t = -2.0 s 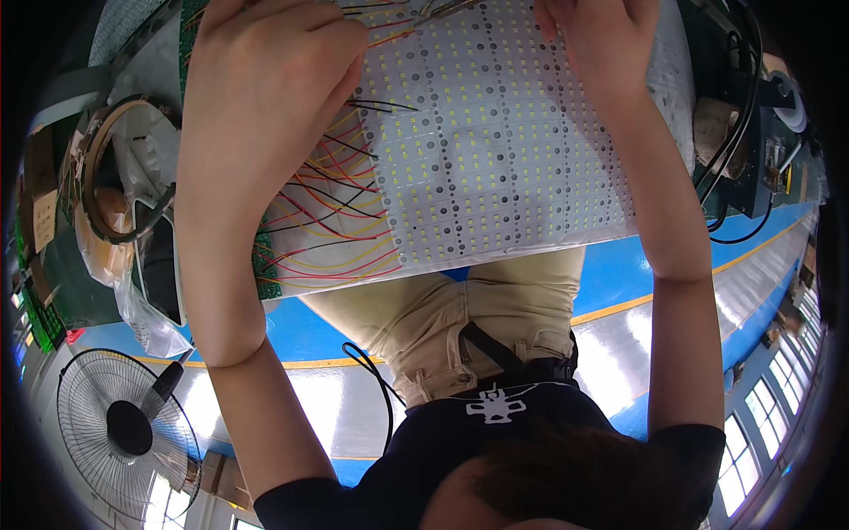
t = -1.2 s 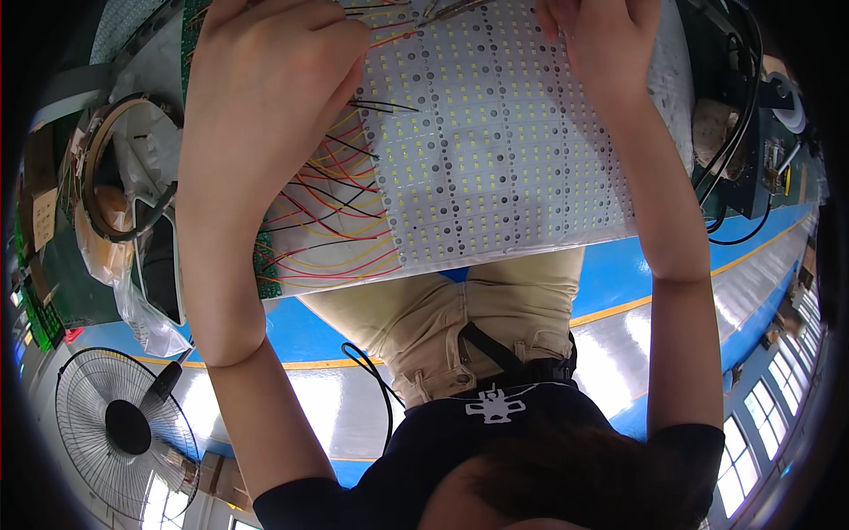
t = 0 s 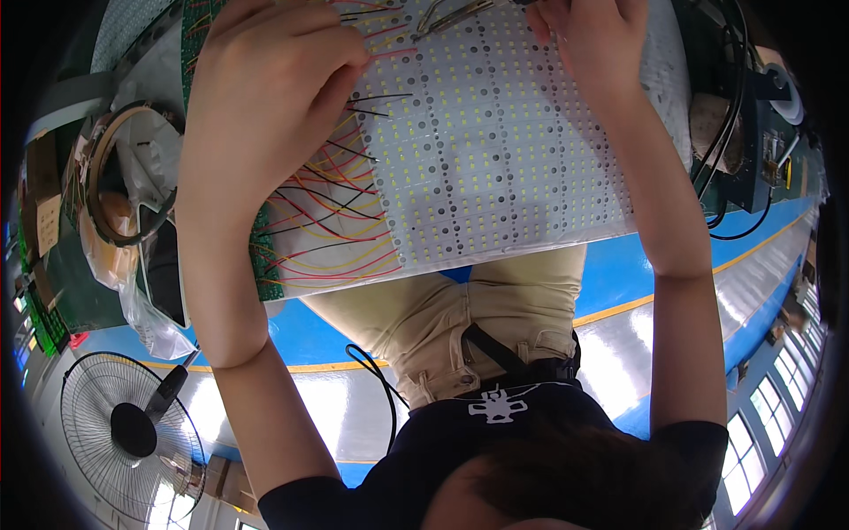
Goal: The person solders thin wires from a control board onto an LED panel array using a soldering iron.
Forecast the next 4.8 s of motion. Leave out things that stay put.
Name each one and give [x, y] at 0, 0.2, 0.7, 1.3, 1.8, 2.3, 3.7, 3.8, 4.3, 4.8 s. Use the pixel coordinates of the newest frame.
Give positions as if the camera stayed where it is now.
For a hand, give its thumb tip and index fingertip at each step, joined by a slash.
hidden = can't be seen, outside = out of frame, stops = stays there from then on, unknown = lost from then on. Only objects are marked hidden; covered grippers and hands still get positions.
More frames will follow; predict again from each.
soldering iron: [467, 11] [466, 11] [464, 14] [464, 14] [463, 14] [463, 14] [470, 11] [478, 10] outside outside
left hand: [348, 66]/[354, 55] [340, 66]/[346, 58] [336, 66]/[345, 59] [342, 66]/[347, 60] [341, 65]/[347, 60] [341, 64]/[344, 60] [340, 62]/[345, 57] [341, 62]/[346, 56] [223, 18]/[202, 46] [216, 8]/[196, 36]

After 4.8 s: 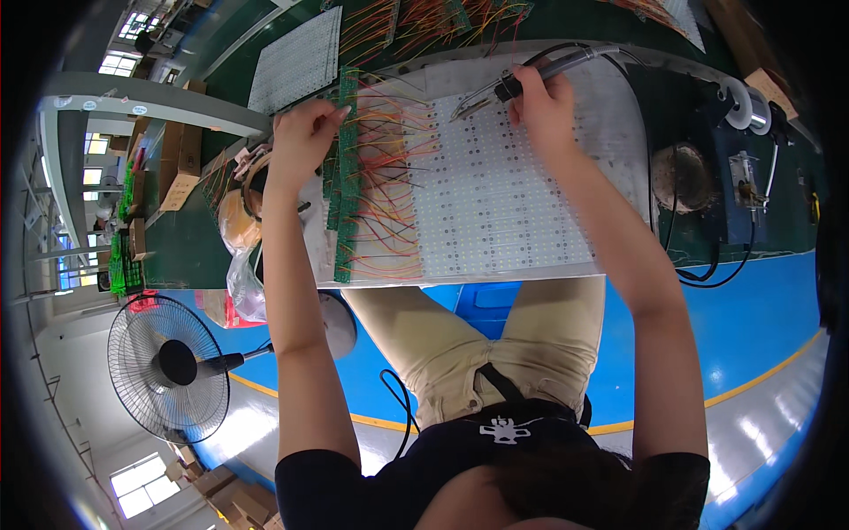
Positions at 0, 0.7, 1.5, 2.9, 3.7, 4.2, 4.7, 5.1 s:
soldering iron: [515, 85] [505, 95] [503, 92] [512, 93] [525, 83] [522, 78] stops
green circuit board strip with wires: hidden [388, 13] [373, 25] [356, 150] [356, 150] [356, 224] [325, 211] [315, 226]
left hand: [344, 111]/[331, 123] [393, 35]/[379, 38] [344, 45]/[318, 41] [255, 73]/[268, 19] [309, 191]/[319, 160] [336, 203]/[335, 212] [311, 193]/[316, 203] [282, 194]/[291, 202]
right hand: [514, 61]/[517, 73] [494, 81]/[498, 94] [497, 77]/[503, 90] [505, 76]/[514, 88] [519, 64]/[526, 72] [520, 56]/[531, 75] [534, 53]/[538, 64] [534, 57]/[536, 70]

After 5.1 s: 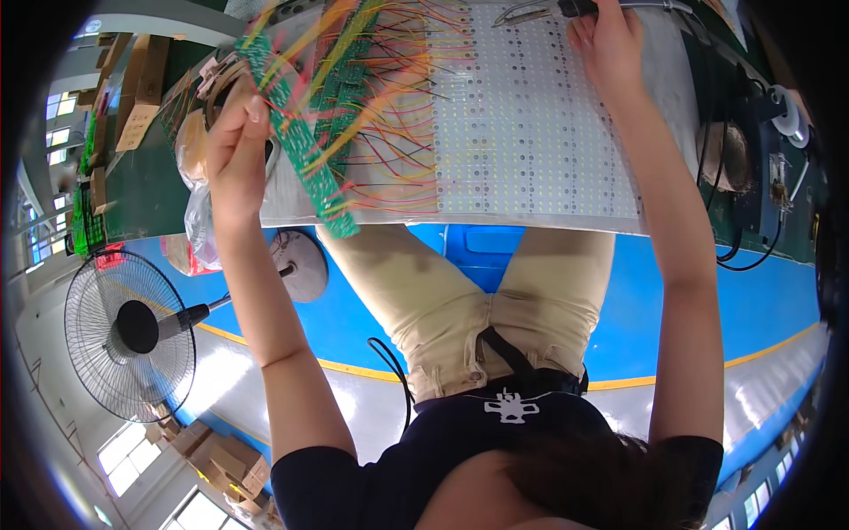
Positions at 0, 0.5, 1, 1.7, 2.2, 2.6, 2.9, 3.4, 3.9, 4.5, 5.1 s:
soldering iron: [578, 7] [534, 17] [516, 18] [492, 21] [507, 27] [520, 32] [529, 32] [592, 37] [578, 41] stops
green circuit board strip with wires: [297, 136] [346, 150] [352, 152] [350, 175] [360, 162] [364, 151] [362, 161] [360, 175] stops
left hand: [256, 96]/[266, 108] [322, 138]/[322, 118] [340, 141]/[346, 127] [397, 109]/[402, 102] [423, 95]/[435, 78] [428, 65]/[430, 52] [424, 67]/[435, 51] [435, 80]/[436, 71] [434, 85]/[431, 78] stops
right hand: outside/[588, 3] outside/[597, 11] outside/[595, 9] outside/[582, 1] outside/[594, 7] outside/[607, 21] outside/[616, 33] [605, 12]/[610, 38] [591, 16]/[601, 37] unknown

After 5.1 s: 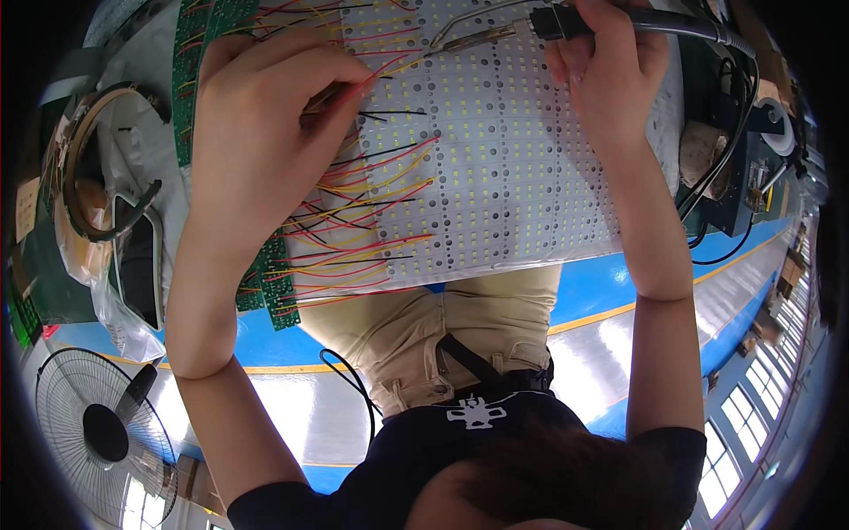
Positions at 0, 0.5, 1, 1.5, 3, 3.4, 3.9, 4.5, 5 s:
left hand: [347, 92]/[354, 76] [351, 88]/[354, 75] [351, 89]/[355, 76] [350, 92]/[353, 75] [331, 81]/[385, 50] [364, 89]/[370, 85] [382, 87]/[359, 94] stops

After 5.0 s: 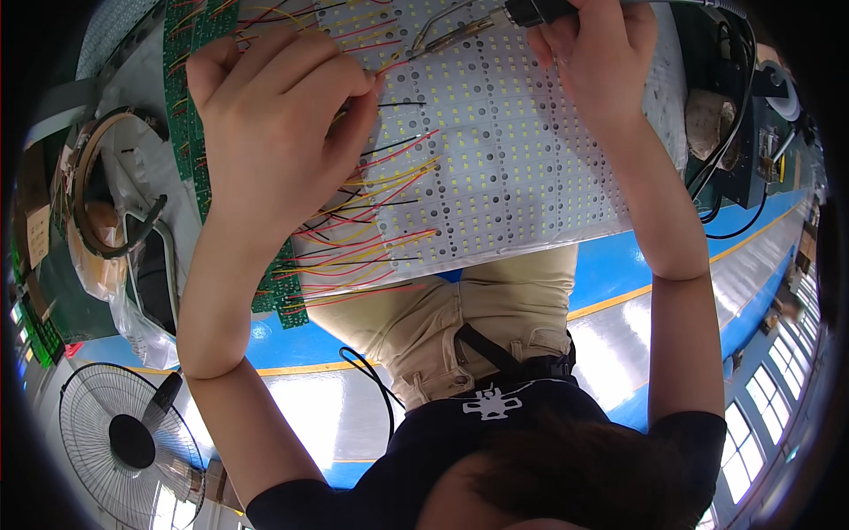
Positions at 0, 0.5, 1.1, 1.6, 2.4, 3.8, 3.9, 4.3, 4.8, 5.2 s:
soldering iron: [536, 9] [536, 13] [542, 11] [550, 8] stops
green circuit board strip with wires: [283, 269] [285, 270] [285, 270] [280, 267] [274, 228] [278, 240] [278, 240] [277, 237] [278, 238] [271, 200]
left hand: [367, 87]/[350, 95] [367, 90]/[353, 97] [370, 88]/[354, 97] [343, 84]/[346, 66] [261, 193]/[261, 168] [291, 189]/[291, 171] [291, 190]/[290, 172] [290, 187]/[283, 168] [288, 187]/[281, 170] [305, 190]/[287, 176]
right hand: outside/[569, 1] outside outside/[575, 3] outside/[585, 1] outside outside outside outside outside outside

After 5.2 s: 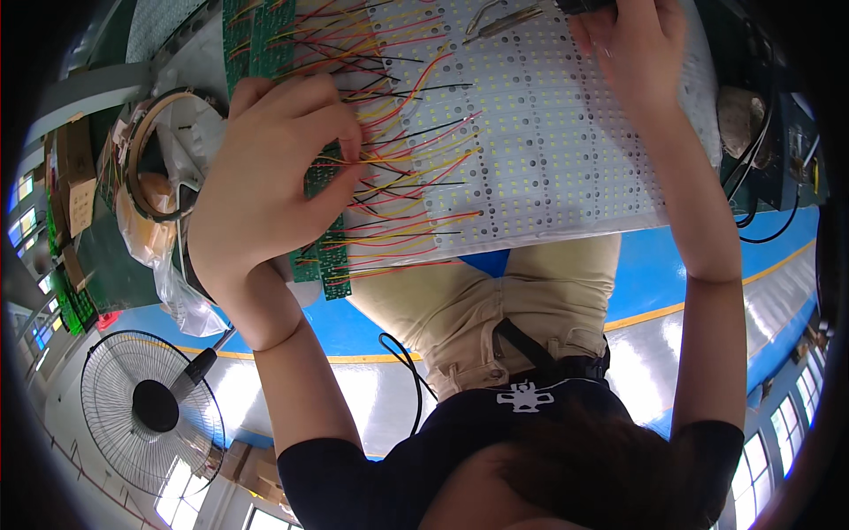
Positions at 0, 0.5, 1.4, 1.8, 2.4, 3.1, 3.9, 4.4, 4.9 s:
soldering iron: [581, 4] [499, 16] outside [582, 11] [574, 17] [580, 18] stops
green circuit board strip with wires: [322, 179] [328, 256] [329, 244] [332, 254] [333, 252] stops
left hand: [355, 170]/[339, 155] [411, 157]/[407, 142] [406, 95]/[399, 90] [411, 96]/[397, 100] [412, 97]/[395, 104] [414, 96]/[397, 105] [415, 93]/[396, 103] [415, 100]/[403, 84] [418, 116]/[424, 89]
right hand: outside outside outside outside/[614, 9] outside/[605, 8] outside/[614, 8] outside/[618, 11] outside/[644, 20] outside/[616, 10]

